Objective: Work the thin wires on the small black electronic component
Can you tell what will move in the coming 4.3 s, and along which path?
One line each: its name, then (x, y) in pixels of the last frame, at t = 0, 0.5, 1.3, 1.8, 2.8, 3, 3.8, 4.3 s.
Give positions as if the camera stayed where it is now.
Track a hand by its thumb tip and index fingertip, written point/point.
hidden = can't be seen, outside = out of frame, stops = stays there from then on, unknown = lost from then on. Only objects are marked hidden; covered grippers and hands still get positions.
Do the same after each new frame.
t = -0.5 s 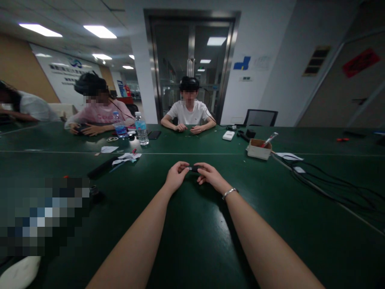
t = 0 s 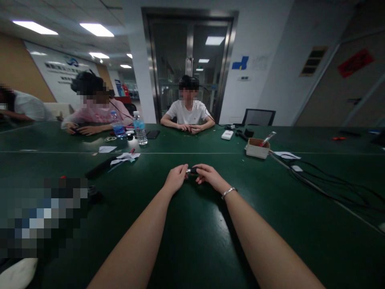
left hand: (188, 164)/(188, 174) (186, 163)/(190, 168) (188, 165)/(188, 166) (188, 168)/(189, 167) (189, 168)/(190, 165) (189, 167)/(190, 165) (191, 168)/(190, 165) (190, 166)/(189, 170)

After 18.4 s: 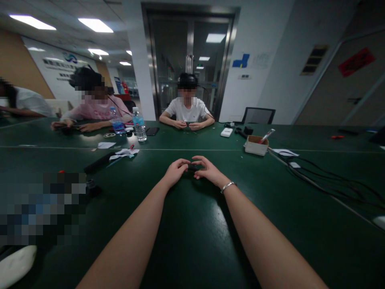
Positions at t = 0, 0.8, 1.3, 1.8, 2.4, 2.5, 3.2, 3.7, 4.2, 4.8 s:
right hand: (194, 172)/(193, 160) (195, 164)/(195, 159) stops

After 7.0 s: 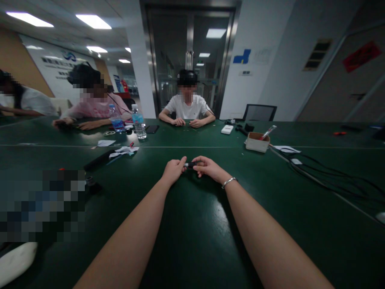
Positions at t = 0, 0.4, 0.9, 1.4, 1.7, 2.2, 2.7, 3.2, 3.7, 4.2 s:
left hand: (186, 157)/(185, 169) (188, 158)/(188, 164) (188, 161)/(188, 162) (187, 160)/(186, 166) (187, 159)/(185, 169) (189, 160)/(188, 167) (190, 163)/(190, 164) stops

